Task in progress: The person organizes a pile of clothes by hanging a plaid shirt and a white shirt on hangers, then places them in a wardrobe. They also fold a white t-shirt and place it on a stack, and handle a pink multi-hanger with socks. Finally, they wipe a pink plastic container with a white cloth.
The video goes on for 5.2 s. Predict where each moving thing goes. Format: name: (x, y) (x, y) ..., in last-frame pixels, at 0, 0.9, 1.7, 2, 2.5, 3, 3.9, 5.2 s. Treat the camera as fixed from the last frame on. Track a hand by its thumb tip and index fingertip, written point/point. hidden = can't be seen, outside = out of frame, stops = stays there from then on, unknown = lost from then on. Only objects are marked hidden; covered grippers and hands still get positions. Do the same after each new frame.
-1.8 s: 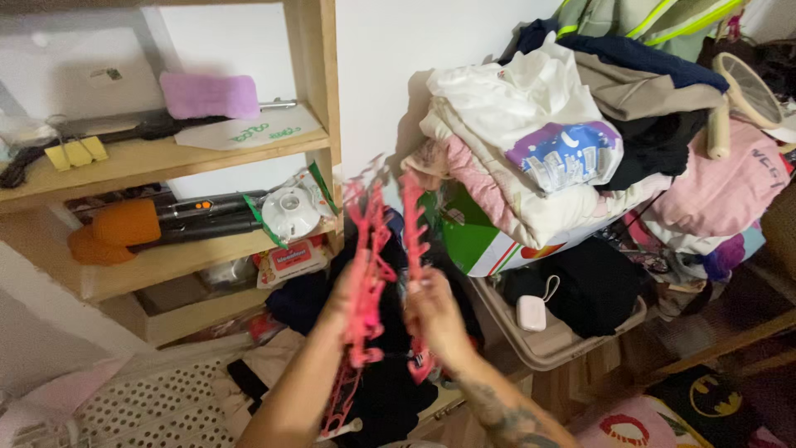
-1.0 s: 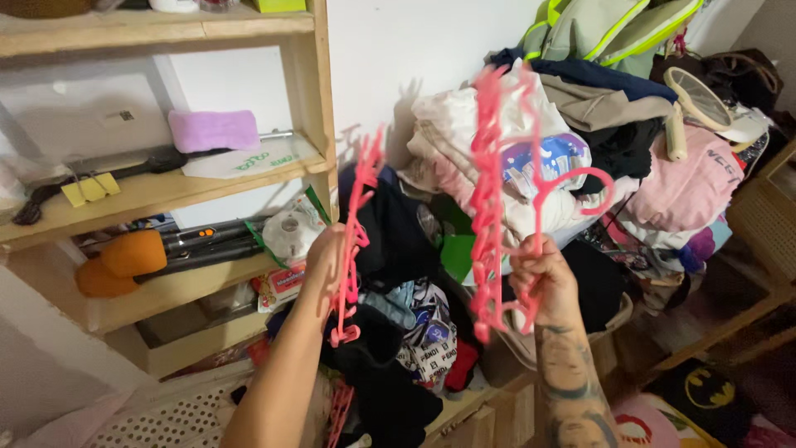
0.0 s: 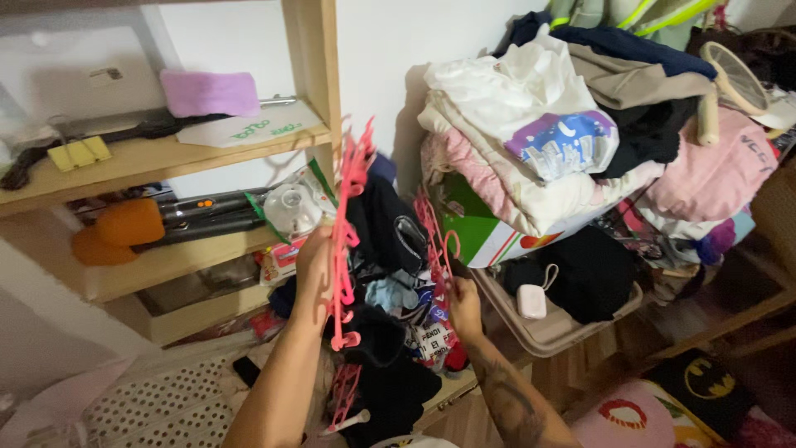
empty pink clip hanger: (438, 255) hidden (418, 257) stops
pink clip hanger with navy bra and black garments: (348, 230) (461, 141) (625, 34) (717, 41) (648, 20) (557, 91) (487, 95) (487, 95)
pink clip hanger with grey and dark underwear: (346, 392) (346, 392) (346, 392) (346, 392) (346, 392) (346, 392) (346, 392) (374, 196)
left hand: (336, 238)/(349, 240) (437, 254)/(391, 181) (495, 150)/(411, 85) (589, 200)/(529, 112) (656, 139)/(660, 55) (596, 146)/(590, 84) (353, 315)/(350, 302) (373, 274)/(326, 206)
right hand: (448, 282)/(449, 281) (507, 129)/(500, 116) outside outside outside (588, 52)/(599, 35) (392, 352)/(391, 348) (426, 67)/(419, 76)

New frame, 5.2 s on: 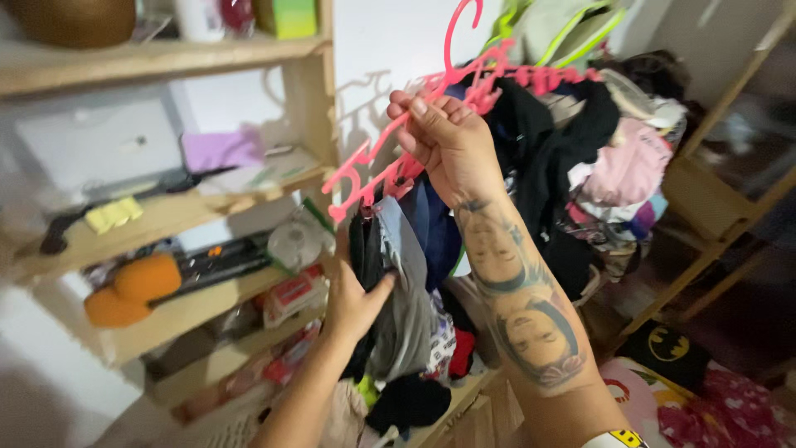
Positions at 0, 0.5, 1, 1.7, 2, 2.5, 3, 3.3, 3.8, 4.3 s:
empty pink clip hanger: (415, 270) (415, 270) (415, 270) (415, 270) (415, 270) (398, 286) (477, 272) (567, 327) (594, 252) (552, 256)
pink clip hanger with grey and dark underwear: (417, 187) (537, 144) (518, 94) (544, 167) stops
left hand: (393, 276)/(346, 227) (496, 221)/(457, 159) (511, 87)/(497, 49) (406, 215)/(406, 204) (384, 286)/(385, 276) (388, 324)/(379, 310) (493, 348)/(498, 330) (535, 355)/(544, 347) (549, 298)/(550, 283) (497, 280)/(497, 265)
right hand: (422, 105)/(417, 112) (588, 5)/outside (519, 16)/(524, 18) (479, 212)/(469, 214) (425, 311)/(431, 306) (431, 331)/(422, 325) (505, 360)/(499, 340) (641, 403)/(626, 416) (594, 287)/(578, 290) (544, 278)/(549, 273)

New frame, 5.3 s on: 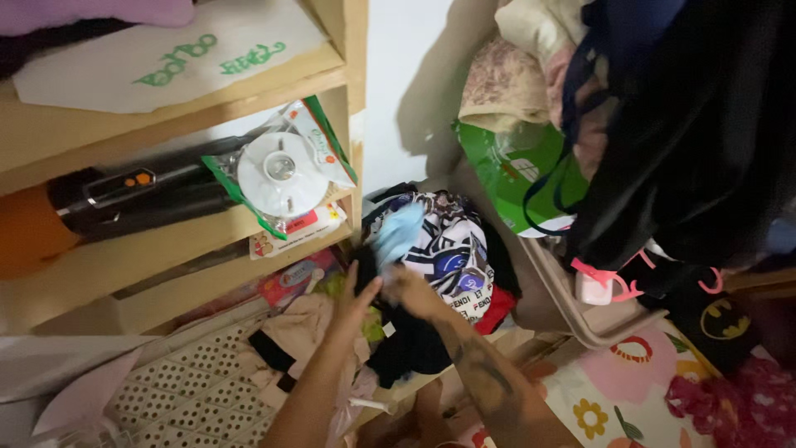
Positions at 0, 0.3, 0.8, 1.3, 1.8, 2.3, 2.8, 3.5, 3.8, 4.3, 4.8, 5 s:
bundle of patterned and red clothes: (450, 255) (431, 252) (421, 244) (420, 253) (423, 253) (425, 247) (426, 253) (422, 266) (434, 261) (422, 291) (669, 438) outside
light blue garment: (398, 236) (370, 260) (366, 269) (361, 278) stops
left hand: (377, 287)/(365, 276) (373, 282)/(342, 257) (396, 264)/(363, 241) (403, 271)/(374, 265) (403, 272)/(364, 265) (432, 277)/(387, 259) (427, 280)/(378, 265) (434, 290)/(421, 274) (442, 288)/(436, 266) (478, 337)/(501, 281) outside outside
right hand: (388, 287)/(386, 276) (443, 256)/(475, 244) (413, 312)/(401, 290) (425, 287)/(433, 271) (468, 281)/(483, 275) (448, 296)/(452, 284) (485, 262)/(497, 266) (462, 278)/(467, 263) (466, 280)/(465, 265) (454, 305)/(455, 295) (637, 388)/(645, 372) outside

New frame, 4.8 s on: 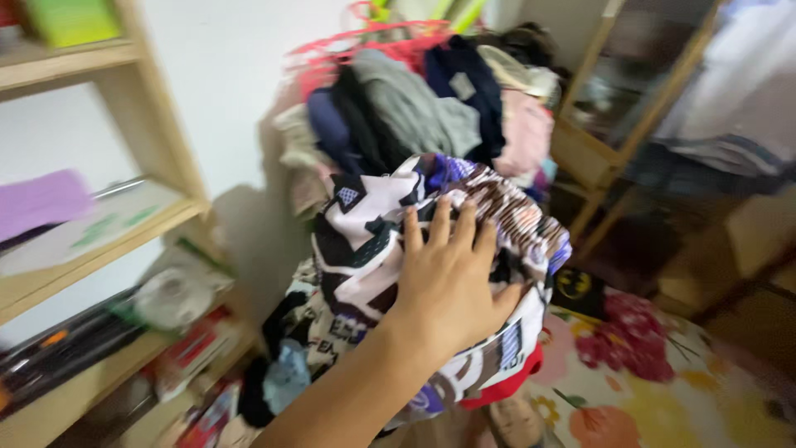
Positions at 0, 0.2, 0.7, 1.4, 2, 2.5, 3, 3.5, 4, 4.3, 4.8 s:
bundle of patterned and red clothes: (435, 286) (511, 278) (650, 138) (615, 48) (492, 68) (505, 57) (528, 37) stops
light blue garment: (286, 373) (286, 373) (286, 373) (286, 373) (286, 373) (286, 373) (286, 373) (286, 373) (286, 373) (286, 373) (302, 329)
black garment with white tag: (366, 388) (366, 388) (366, 388) (366, 388) (366, 388) (366, 388) (366, 388) (366, 388) (360, 397) (348, 303) (359, 310)
neon yellow garment: hidden hidden hidden hidden hidden hidden hidden (319, 381) (319, 381) (319, 381) (318, 342)
left hand: (519, 290)/(487, 221) (642, 290)/(592, 215) (692, 133)/(687, 113) (654, 49)/(649, 26) (492, 61)/(475, 52) (493, 44)/(475, 44) (471, 86)/(469, 49) (315, 335)/(293, 306) (318, 396)/(299, 381) (321, 378)/(301, 349) (309, 354)/(303, 348)
right hand: (461, 296)/(461, 287) (552, 285)/(554, 275) (660, 191)/(662, 185) (622, 100)/(622, 92) (486, 106)/(489, 106) (479, 108)/(501, 95) (452, 121)/(450, 92) (340, 317)/(327, 303) (352, 367)/(349, 357) (358, 271)/(355, 271) (378, 289)/(371, 296)

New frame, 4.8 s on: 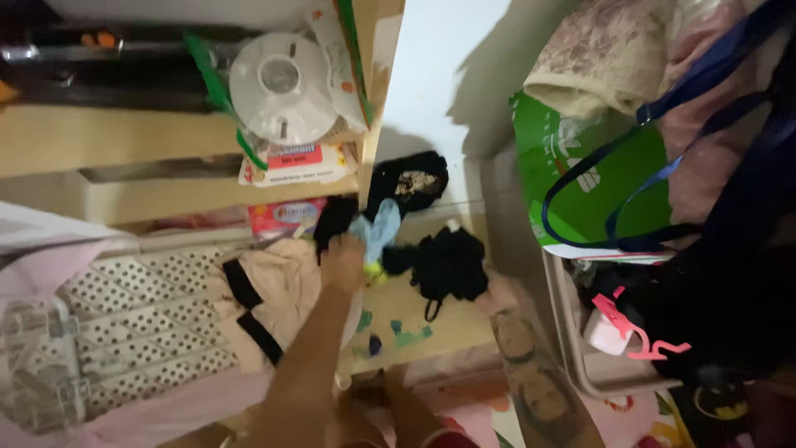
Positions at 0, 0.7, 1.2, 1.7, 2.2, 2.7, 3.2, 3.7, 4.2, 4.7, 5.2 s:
light blue garment: (377, 230) (414, 169) (374, 191) (368, 188) (288, 254) (330, 259) (408, 268) hidden hidden hidden hidden
black garment with white tag: (445, 264) (493, 247) (401, 250) (387, 253) (338, 309) (323, 331) outside hidden outside outside outside
neon yellow garment: (374, 270) (423, 243) (370, 222) (371, 217) (333, 269) (316, 288) (406, 305) outside outside outside outside
black garment with leopard-print trim: (410, 183) (410, 183) (410, 183) (406, 175) (408, 232) (379, 261) (552, 317) outside hidden outside outside
beige garment with black trim: (271, 296) (271, 296) (271, 296) (271, 296) (271, 296) (240, 317) (353, 229) hidden hidden hidden hidden
left hand: (362, 259)/(361, 247) (408, 218)/(408, 204) (379, 232)/(367, 214) (360, 234)/(348, 220) (306, 285)/(272, 262) (304, 291)/(283, 273) (404, 327)/(379, 304) outside outside outside outside
right hand: (484, 261)/(471, 258) (530, 251)/(530, 237) (394, 252)/(391, 249) (407, 176)/(419, 178) (404, 251)/(425, 234) (379, 285)/(399, 264) (541, 367)/(611, 363) unknown

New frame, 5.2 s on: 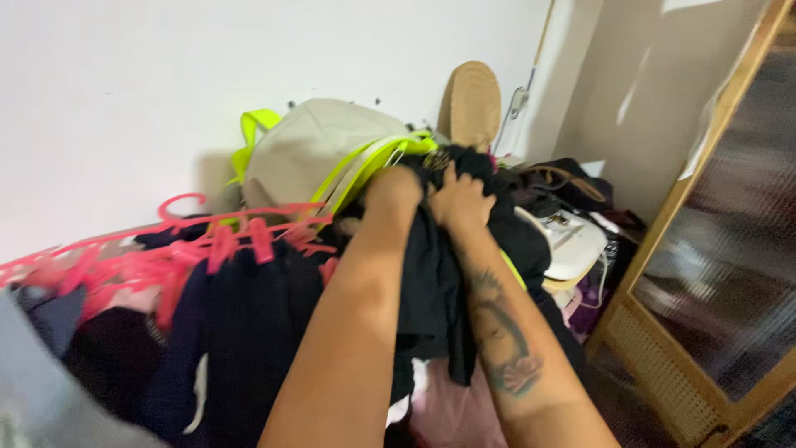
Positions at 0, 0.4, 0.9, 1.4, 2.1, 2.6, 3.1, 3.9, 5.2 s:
black garment with white tag: (429, 280) (422, 299) hidden hidden hidden hidden hidden hidden hidden
black garment with leopard-print trim: (466, 174) (476, 157) hidden hidden hidden hidden hidden hidden hidden
left hand: (430, 182)/(423, 182) (427, 177)/(413, 175) outside unknown
right hand: (429, 188)/(454, 160) (436, 177)/(464, 155) outside outside outside outside unknown

